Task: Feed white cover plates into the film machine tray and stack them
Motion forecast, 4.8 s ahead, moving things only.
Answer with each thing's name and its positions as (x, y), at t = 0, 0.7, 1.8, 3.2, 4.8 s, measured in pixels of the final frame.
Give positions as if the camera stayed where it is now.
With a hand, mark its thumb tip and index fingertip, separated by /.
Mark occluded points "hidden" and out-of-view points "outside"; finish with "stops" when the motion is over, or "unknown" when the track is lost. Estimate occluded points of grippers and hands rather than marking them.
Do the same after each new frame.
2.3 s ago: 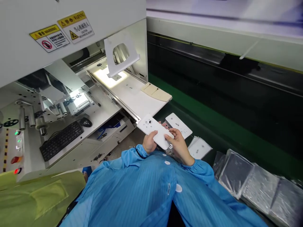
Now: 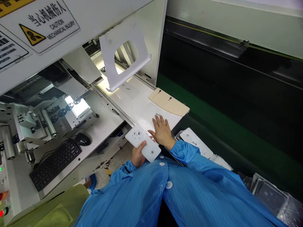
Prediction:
stack of white cover plates: (143, 143) (142, 143) (182, 156) (180, 159) (180, 159)
white cover plate: (154, 118) (154, 116) (161, 117) (161, 117) hidden
stack of sleeved white cover plates: (222, 163) (222, 163) (222, 163) (214, 174) (204, 213)
left hand: (147, 140)/(148, 135) (145, 140)/(146, 135) (165, 161)/(167, 153) (213, 202)/(218, 191) unknown
right hand: (149, 130)/(152, 119) (150, 130)/(152, 120) (182, 163)/(181, 154) (237, 191)/(229, 177) outside

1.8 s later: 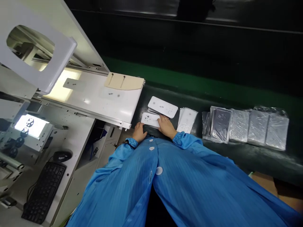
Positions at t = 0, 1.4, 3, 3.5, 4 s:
stack of sleeved white cover plates: (187, 120) (180, 121) (162, 163) (161, 160) (157, 160)
left hand: (146, 133)/(144, 125) (176, 138)/(181, 130) unknown
right hand: (159, 127)/(157, 121) (186, 121)/(183, 116) (189, 157)/(181, 168) (182, 156)/(177, 164) (179, 157)/(177, 167)

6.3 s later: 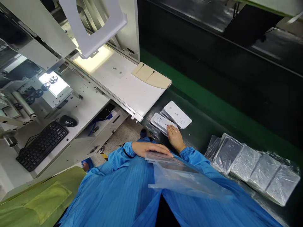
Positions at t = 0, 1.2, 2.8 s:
stack of sleeved white cover plates: (163, 160) (144, 141) (142, 120)
clear plastic sleeves: (185, 180) (149, 142) (137, 101)
white cover plate: (165, 124) (144, 90) (129, 74)
left hand: (159, 162)/(172, 157) (137, 140)/(156, 139) (140, 131)/(143, 130)
right hand: (168, 131)/(166, 127) (148, 99)/(144, 93) (144, 99)/(142, 84)

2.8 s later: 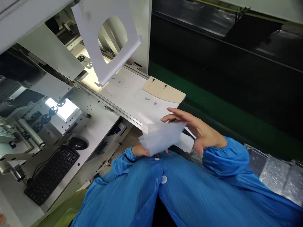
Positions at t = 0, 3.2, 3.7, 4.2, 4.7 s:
stack of sleeved white cover plates: (159, 140) (288, 222) outside (241, 208) (176, 187)
clear plastic sleeves: (166, 134) outside hidden hidden hidden
left hand: (161, 155)/(160, 151) outside outside/(277, 226) (242, 221)/(241, 196) (184, 202)/(188, 181)

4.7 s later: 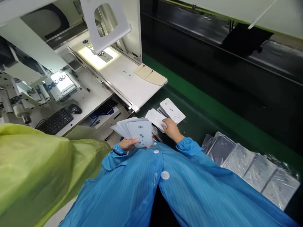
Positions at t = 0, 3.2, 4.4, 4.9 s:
stack of sleeved white cover plates: (136, 132) (138, 120) (155, 131) (160, 137)
white cover plate: (159, 119) (137, 82) (131, 84) (131, 84)
clear plastic sleeves: hidden hidden (161, 125) (167, 128)
left hand: (138, 139)/(148, 133) (137, 123)/(143, 121) (155, 142)/(158, 132) (154, 148)/(161, 138)
right hand: (162, 124)/(161, 120) (138, 91)/(139, 89) (166, 113)/(169, 114) (176, 117)/(181, 121)

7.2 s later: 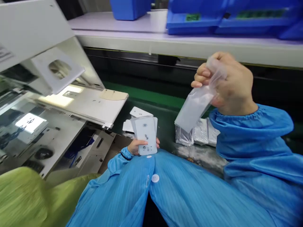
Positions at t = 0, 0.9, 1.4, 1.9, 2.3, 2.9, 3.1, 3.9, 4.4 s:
stack of sleeved white cover plates: (145, 135) (183, 144) (179, 141) (163, 136) (152, 130) (148, 143) (156, 148) (151, 151) (148, 147)
small batch of white cover plates: hidden hidden (184, 143) (175, 138) (168, 133) (164, 116) (149, 131) (137, 127) (136, 127)
left hand: (148, 143)/(158, 139) (182, 151)/(187, 149) (182, 146)/(180, 144) (168, 139)/(165, 135) (156, 133)/(157, 132) (152, 145)/(155, 143) (156, 153)/(159, 149) (151, 155)/(154, 149) (148, 152)/(151, 148)

